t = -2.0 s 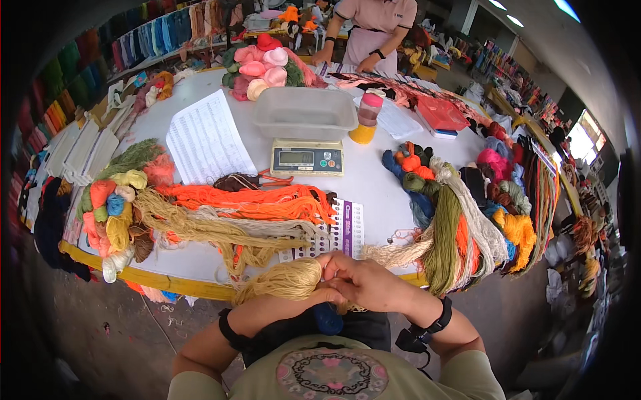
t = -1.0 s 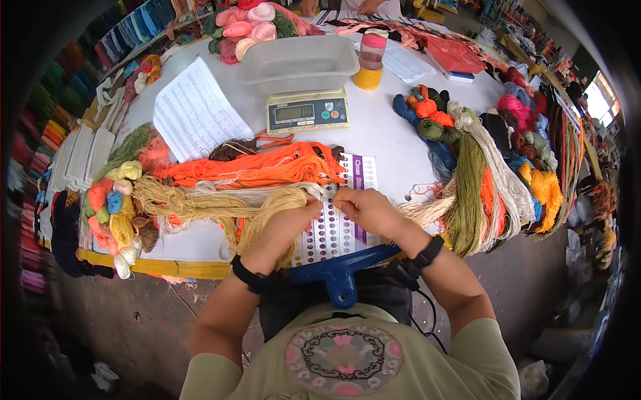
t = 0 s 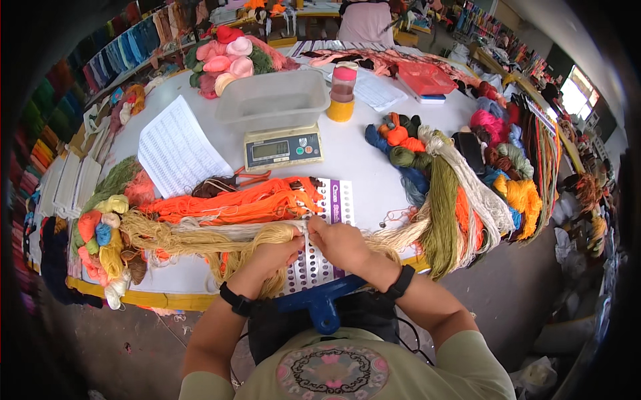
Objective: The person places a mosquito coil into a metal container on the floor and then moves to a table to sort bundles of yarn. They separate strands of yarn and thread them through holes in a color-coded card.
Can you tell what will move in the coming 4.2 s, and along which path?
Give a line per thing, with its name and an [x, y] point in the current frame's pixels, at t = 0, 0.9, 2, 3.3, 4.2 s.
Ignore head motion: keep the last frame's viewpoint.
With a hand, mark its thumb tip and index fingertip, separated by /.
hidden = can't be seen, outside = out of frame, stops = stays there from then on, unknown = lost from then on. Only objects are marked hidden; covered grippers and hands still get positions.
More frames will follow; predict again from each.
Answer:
large tan yarn bundle: [268, 237] [238, 239] [207, 243] [209, 255] [251, 251]
thin bunch of tan yarn strands: hidden [286, 232] [270, 221] [260, 246] hidden
left hand: [304, 239]/[303, 239] [268, 228]/[271, 229] [187, 210]/[198, 208] [175, 211]/[217, 210] [259, 236]/[281, 223]
right hand: [314, 236]/[316, 230] [318, 238]/[320, 231] [311, 230]/[316, 230] [315, 236]/[315, 229] [294, 249]/[292, 248]

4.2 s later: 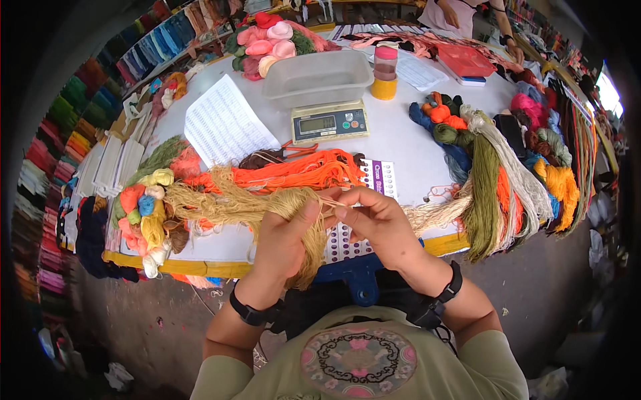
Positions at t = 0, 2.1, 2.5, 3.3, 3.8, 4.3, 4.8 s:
large tan yarn bundle: [297, 212] [314, 216] [317, 214] [311, 211] [292, 212] [259, 262] [188, 272]
thin bunch of tan yarn strands: hidden hidden hidden hidden hidden [439, 246] [502, 272]
left hand: [307, 196]/[328, 187] [301, 197]/[325, 189] [321, 203]/[332, 194] [324, 202]/[337, 192] [299, 206]/[309, 201] [127, 224]/[127, 222] [99, 229]/[102, 232]
right hand: [339, 212]/[338, 212] [346, 200]/[334, 197] [338, 208]/[331, 202] [337, 212]/[329, 200] [345, 218]/[337, 221] [532, 207]/[525, 203] [583, 228]/[581, 224]

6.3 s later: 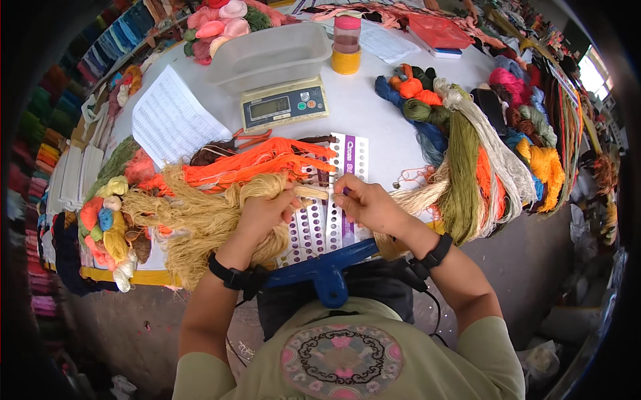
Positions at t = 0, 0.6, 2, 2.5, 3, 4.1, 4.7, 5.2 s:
large tan yarn bundle: [235, 205] [254, 212] [250, 200] [230, 229] [223, 313] [170, 325] [338, 293] [481, 168]
thin bunch of tan yarn strands: [386, 243] [381, 240] [306, 208] [287, 202] hidden [273, 205] stops
left hand: [293, 187]/[298, 190] [333, 211]/[341, 207] [293, 210]/[293, 196] [200, 198]/[214, 211] [202, 269]/[240, 286] [227, 309]/[224, 295] [237, 281]/[192, 209] [305, 276]/[307, 249]
right hand: [337, 199]/[341, 195] [339, 205]/[338, 195] [341, 192]/[343, 189] [329, 204]/[328, 187] [212, 261]/[201, 239] [207, 284]/[215, 262] [463, 287]/[402, 191] [494, 131]/[511, 113]

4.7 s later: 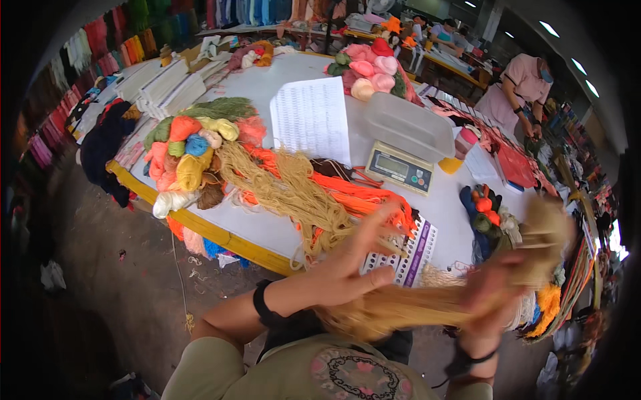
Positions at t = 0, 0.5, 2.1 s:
large tan yarn bundle: [451, 300] [505, 281] [503, 279]
left hand: [387, 271]/[384, 206] [353, 304]/[369, 284] unknown
right hand: [528, 289]/[512, 249] [525, 257]/[542, 247] [406, 283]/[407, 269]

